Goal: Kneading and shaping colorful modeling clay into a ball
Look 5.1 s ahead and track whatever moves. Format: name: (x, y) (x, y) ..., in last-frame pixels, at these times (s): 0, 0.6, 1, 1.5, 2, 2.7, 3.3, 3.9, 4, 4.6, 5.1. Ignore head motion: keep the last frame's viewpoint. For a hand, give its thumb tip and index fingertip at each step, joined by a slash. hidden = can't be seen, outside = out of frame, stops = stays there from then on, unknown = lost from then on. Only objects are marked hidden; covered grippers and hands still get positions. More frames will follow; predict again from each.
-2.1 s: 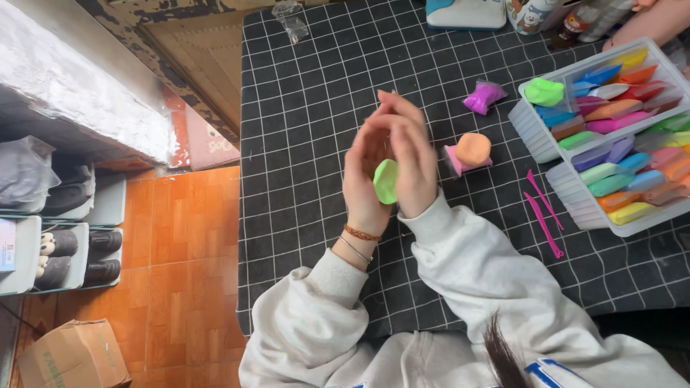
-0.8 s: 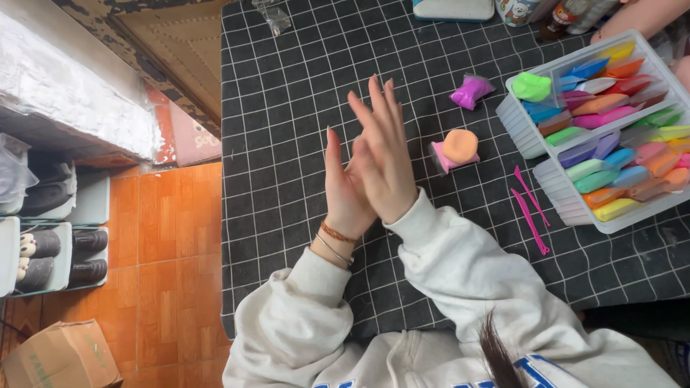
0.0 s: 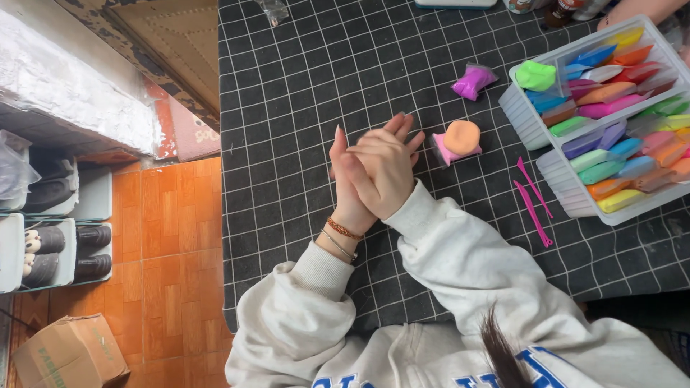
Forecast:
green clay disc: hidden (382, 183) (371, 193) (377, 188) (378, 194) (381, 195) (353, 168) (386, 124) (374, 120) (377, 122) (383, 120)
left hand: (341, 113)/(395, 104) (324, 125)/(400, 126) (323, 132)/(398, 119) (347, 124)/(405, 122) (344, 133)/(404, 127) (353, 136)/(378, 127) (309, 120)/(345, 112) (387, 132)/(370, 115) (376, 126)/(361, 112) stops
right hand: (342, 157)/(345, 171) (400, 114)/(342, 156) (406, 97)/(339, 127) (397, 110)/(350, 116) (423, 103)/(342, 114) (399, 115)/(337, 132) (344, 164)/(347, 146) (392, 103)/(395, 99) (389, 107)/(389, 101) (386, 105)/(385, 105) (388, 104)/(388, 107)

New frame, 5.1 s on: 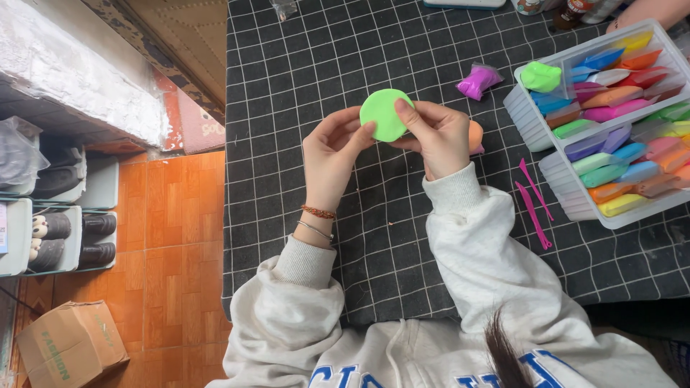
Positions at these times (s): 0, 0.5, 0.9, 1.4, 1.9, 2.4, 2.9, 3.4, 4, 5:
green clay disc: (386, 115) (358, 134) (342, 159) (357, 164) (355, 177) (361, 185) (377, 119) (366, 133) (354, 132) (338, 131)
peach-orange clay piece: (474, 135) (474, 135) (474, 135) (474, 135) (474, 135) (474, 135) (474, 135) (474, 135) (474, 135) (357, 167)
left hand: (379, 124)/(368, 107) (271, 116)/(324, 82) (264, 119)/(324, 82) (297, 105)/(372, 94) (327, 117)/(382, 116) (343, 133)/(377, 119) (370, 130)/(365, 114) (372, 127)/(364, 115) (358, 123)/(346, 111) (322, 109)/(383, 93)
right hand: (392, 99)/(392, 103) (352, 144)/(364, 114) (336, 168)/(340, 142) (345, 166)/(346, 152) (342, 179)/(340, 168) (350, 185)/(346, 178) (381, 107)/(381, 103) (373, 113)/(378, 109) (449, 104)/(457, 88) (361, 188)/(363, 141)

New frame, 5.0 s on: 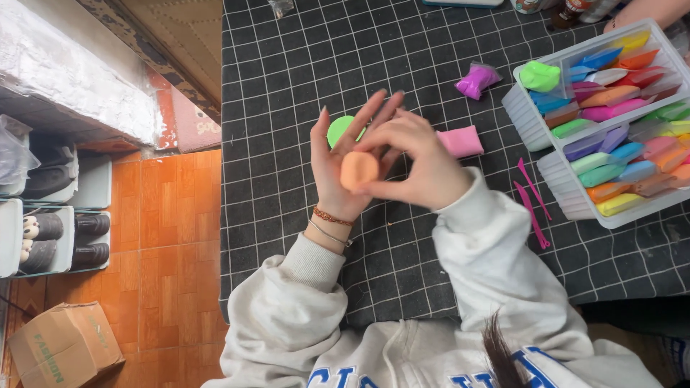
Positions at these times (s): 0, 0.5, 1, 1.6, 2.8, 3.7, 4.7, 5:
peach-orange clay piece: (359, 171) (364, 196) (368, 199) (343, 172) (379, 124) (371, 128) (353, 126) (346, 129)
left hand: (321, 111)/(383, 94) (344, 122)/(384, 101) (372, 125)/(386, 148) (280, 118)/(351, 98) (381, 130)/(354, 92) (360, 120)/(360, 107) (361, 151)/(338, 104) (355, 152)/(330, 114)
right hand: (361, 191)/(363, 143) (375, 135)/(340, 102) (408, 125)/(341, 139) (355, 154)/(344, 130) (386, 106)/(386, 111) (379, 115)/(377, 127) (360, 123)/(361, 105) (367, 121)/(362, 110)

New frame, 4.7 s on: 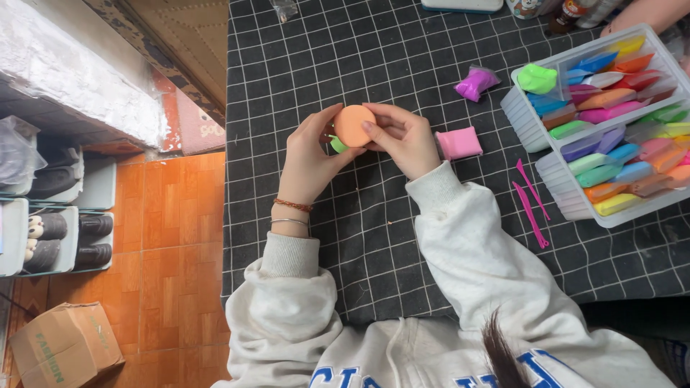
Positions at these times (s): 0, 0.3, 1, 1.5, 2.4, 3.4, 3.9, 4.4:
green clay disc: (340, 143) (340, 143) (340, 143) (354, 102) (357, 98) (364, 147) (399, 95) (378, 88)
peach-orange clay piece: (355, 125) (348, 128) (348, 131) (356, 122) (365, 127) (367, 132) (380, 124) (381, 117)
left hand: (363, 150)/(340, 104) (357, 151)/(333, 114) (355, 156)/(335, 118) (365, 148)/(345, 94) (379, 123)/(368, 96) (354, 116)/(359, 101) (373, 118)/(366, 93) (376, 122)/(353, 88)
right hand: (362, 122)/(363, 106) (368, 122)/(364, 111) (374, 124)/(369, 118) (363, 122)/(377, 98) (373, 120)/(376, 107) (375, 115)/(368, 100) (378, 119)/(384, 90) (386, 116)/(390, 92)

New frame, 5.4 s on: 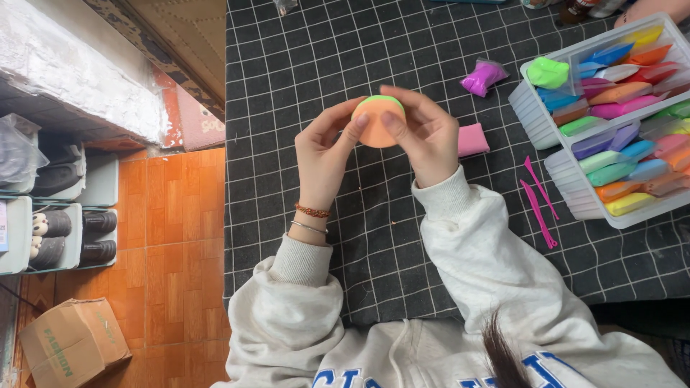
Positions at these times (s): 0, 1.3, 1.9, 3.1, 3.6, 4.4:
green clay disc: (383, 100) (377, 96) (361, 111) (344, 146) (345, 144) (346, 139)
peach-orange clay piece: (378, 123) (377, 120) (376, 115) (351, 168) (361, 155) (348, 156)
left hand: (368, 116)/(362, 97) (361, 114)/(361, 88) (375, 119)/(364, 82) (296, 107)/(358, 82) (306, 114)/(356, 80) (286, 129)/(362, 94)
right hand: (383, 111)/(388, 89) (378, 114)/(386, 86) (389, 100)/(381, 99) (335, 160)/(338, 143) (352, 138)/(349, 128) (346, 162)/(359, 128)

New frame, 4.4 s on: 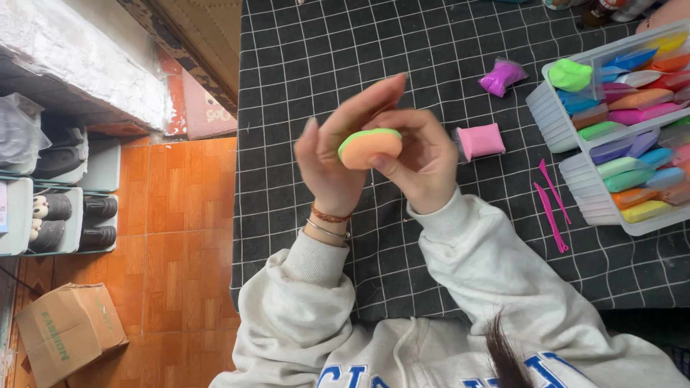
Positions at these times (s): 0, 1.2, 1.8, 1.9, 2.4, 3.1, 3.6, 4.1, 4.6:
green clay disc: (369, 134) (407, 155) (394, 140) (381, 133) (390, 150) (409, 134) (408, 132) (411, 132) (412, 137)
peach-orange clay piece: (370, 151) hidden (402, 150) (392, 139) (407, 132) (422, 141) (422, 140) (425, 142) (429, 147)
left hand: (312, 120)/(392, 88) (391, 118)/(419, 129) (377, 108)/(422, 119) (366, 103)/(413, 113) (394, 106)/(430, 124) (420, 120)/(435, 138) (422, 123)/(436, 128) (431, 133)/(438, 127) (429, 135)/(440, 141)
right hand: (368, 157)/(382, 123) (474, 105)/(423, 55) (437, 119)/(430, 63) (396, 150)/(414, 75) (384, 164)/(396, 99) (389, 169)/(399, 111) (393, 171)/(400, 111) (397, 175)/(406, 117) (398, 178)/(405, 118)

